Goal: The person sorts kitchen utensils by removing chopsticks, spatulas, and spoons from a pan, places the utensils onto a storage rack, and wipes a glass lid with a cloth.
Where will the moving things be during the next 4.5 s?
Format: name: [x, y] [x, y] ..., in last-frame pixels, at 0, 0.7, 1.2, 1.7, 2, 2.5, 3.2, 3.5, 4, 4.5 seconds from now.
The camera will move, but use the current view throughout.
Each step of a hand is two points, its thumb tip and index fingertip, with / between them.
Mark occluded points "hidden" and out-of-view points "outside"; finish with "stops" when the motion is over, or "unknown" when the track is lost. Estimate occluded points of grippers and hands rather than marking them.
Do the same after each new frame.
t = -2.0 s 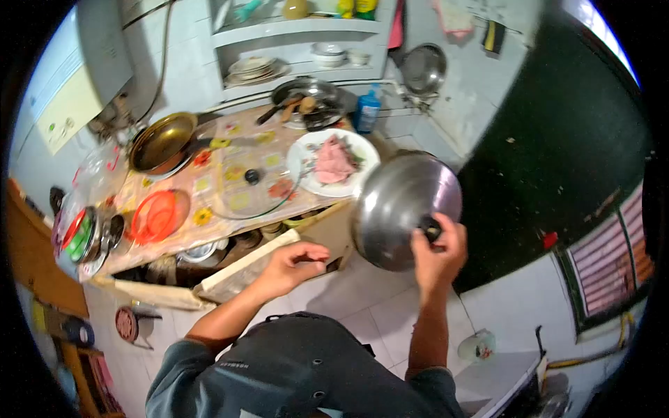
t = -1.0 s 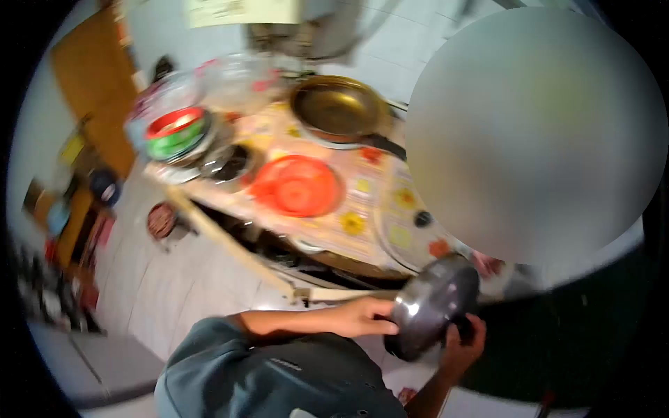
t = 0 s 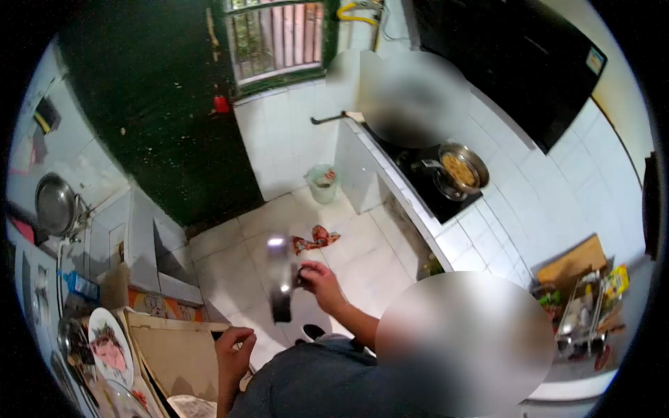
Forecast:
stainless steel lid with black knob: [280, 278] [447, 274] [462, 249] [469, 240] [470, 241] hidden hidden hidden hidden hidden
glass lid with black knob: [125, 403] [125, 403] [125, 403] [125, 403] [125, 403] [125, 403] [125, 403] outside outside outside
left hand: [250, 337]/[248, 332] [324, 307]/[322, 304] [385, 280]/[382, 277] [403, 262]/[400, 258] [392, 271]/[389, 266] [269, 353]/[265, 349] outside outside outside outside
right hand: [302, 271]/[299, 264] [454, 283]/[449, 277] [468, 258]/[465, 255] [471, 258]/[468, 255] [477, 262]/[470, 261] [390, 267]/[391, 263] [143, 389]/[149, 395] [132, 404]/[137, 406] [147, 409]/[146, 412] outside

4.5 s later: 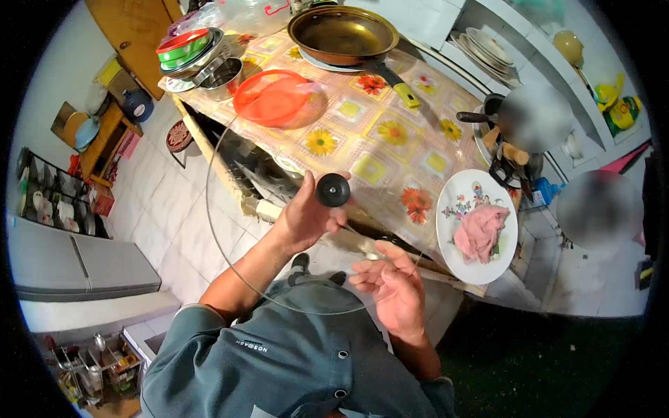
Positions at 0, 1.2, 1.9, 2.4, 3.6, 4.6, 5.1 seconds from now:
glass lid with black knob: [328, 194] [571, 253] [556, 237] [561, 238] [577, 240] [585, 244] [569, 239]
white cloth with pink trim: hidden hidden hidden hidden [594, 259] [608, 257] [619, 247]
left hand: [304, 171]/[345, 177] [578, 252]/[576, 254] [561, 231]/[559, 227] [569, 237]/[565, 235] [585, 235]/[582, 236] [592, 242]/[594, 238] [577, 238]/[575, 232]
right hand: [389, 272]/[380, 243] [569, 342]/[564, 333] unknown

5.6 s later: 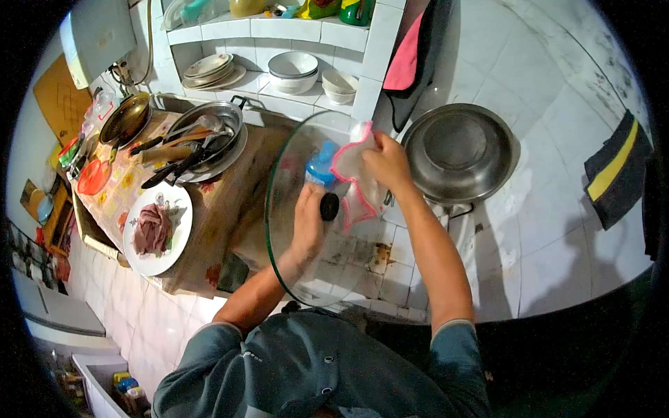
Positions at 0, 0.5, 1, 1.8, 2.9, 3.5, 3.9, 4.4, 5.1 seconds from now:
glass lid with black knob: [327, 208] [307, 186] [305, 193] [296, 202] [298, 203] [303, 200] [297, 193] stops
white cloth with pink trim: [356, 173] [344, 256] [294, 256] [317, 174] [349, 196] [293, 257] [272, 251] [275, 237] [348, 233]
left hand: [320, 191]/[327, 197] [298, 168]/[306, 175] [295, 176]/[302, 181] [288, 181]/[301, 183] [294, 187]/[300, 193] [304, 228]/[309, 206] [298, 189]/[295, 183] [297, 179]/[301, 182] [288, 171]/[300, 181]
right hand: [366, 152]/[365, 140] [357, 244]/[357, 235] [298, 257]/[292, 239] [330, 178]/[335, 147] [348, 213]/[358, 184] [309, 281]/[303, 254] [300, 275]/[298, 250] [315, 264]/[297, 240] [361, 246]/[352, 229]

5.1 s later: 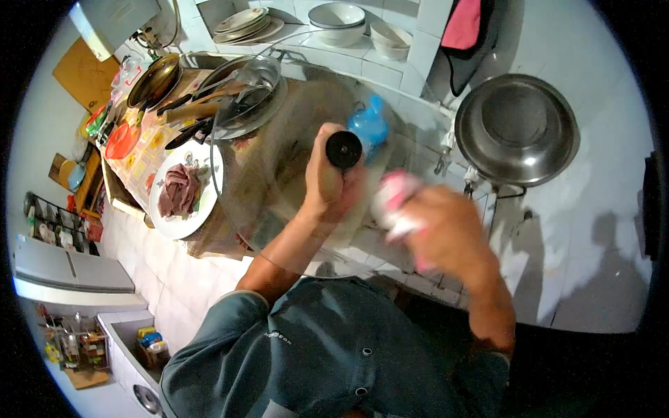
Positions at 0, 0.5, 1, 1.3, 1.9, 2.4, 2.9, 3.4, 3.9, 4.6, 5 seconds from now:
glass lid with black knob: [339, 152] [350, 168] [342, 171] [350, 173] [322, 151] [324, 161] [310, 157] [333, 155] [343, 165] [337, 119] [344, 130]
white cloth with pink trim: [397, 209] [311, 120] [293, 94] [402, 52] [436, 179] [411, 118] [477, 173] [422, 155] [403, 178] [379, 232] [330, 240]
left hand: [329, 129]/[344, 142] [348, 148]/[367, 145] [340, 135]/[356, 139] [342, 150]/[351, 164] [310, 130]/[324, 140] [310, 137]/[324, 147] [302, 135]/[311, 142] [329, 128]/[335, 141] [339, 139]/[349, 154] [324, 105]/[338, 107] [329, 109]/[337, 115]
right hand: [410, 227]/[402, 205] [348, 163]/[328, 135] [337, 146]/[314, 110] [406, 84]/[400, 61] [452, 190]/[451, 166] [423, 161]/[416, 139] [491, 183]/[497, 163] [450, 165]/[442, 148] [419, 171]/[408, 165] [404, 217]/[382, 207] [365, 225]/[331, 212]

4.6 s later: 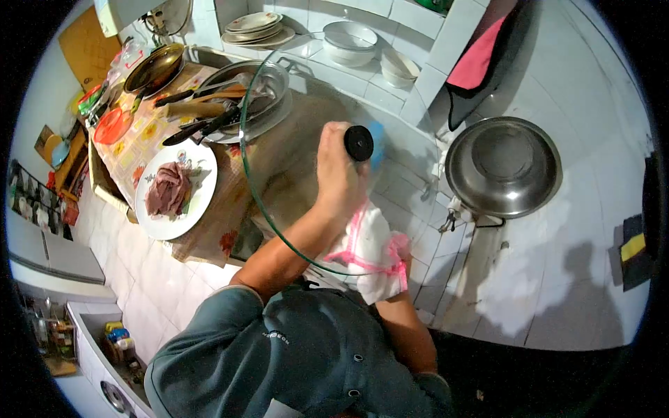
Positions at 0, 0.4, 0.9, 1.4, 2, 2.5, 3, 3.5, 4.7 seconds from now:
glass lid with black knob: [351, 146] [356, 157] [333, 149] [335, 153] [334, 160] [314, 164] [319, 176] [322, 176] [330, 171]
white cloth with pink trim: [371, 254] [330, 261] [356, 282] [343, 264] [408, 223] [456, 237] [457, 254] [508, 223] [620, 148]
left hand: [341, 130]/[354, 134] [345, 135]/[351, 141] [321, 133]/[332, 138] [316, 135]/[329, 140] [315, 141]/[329, 148] [302, 147]/[309, 154] [308, 163]/[314, 168] [313, 163]/[320, 169] [333, 171]/[333, 166]
right hand: [395, 241]/[375, 231] [365, 247]/[334, 233] [403, 259]/[385, 256] [361, 246]/[346, 241] [419, 220]/[407, 210] [455, 246]/[457, 228] [488, 257]/[493, 228] [545, 227]/[551, 205] unknown

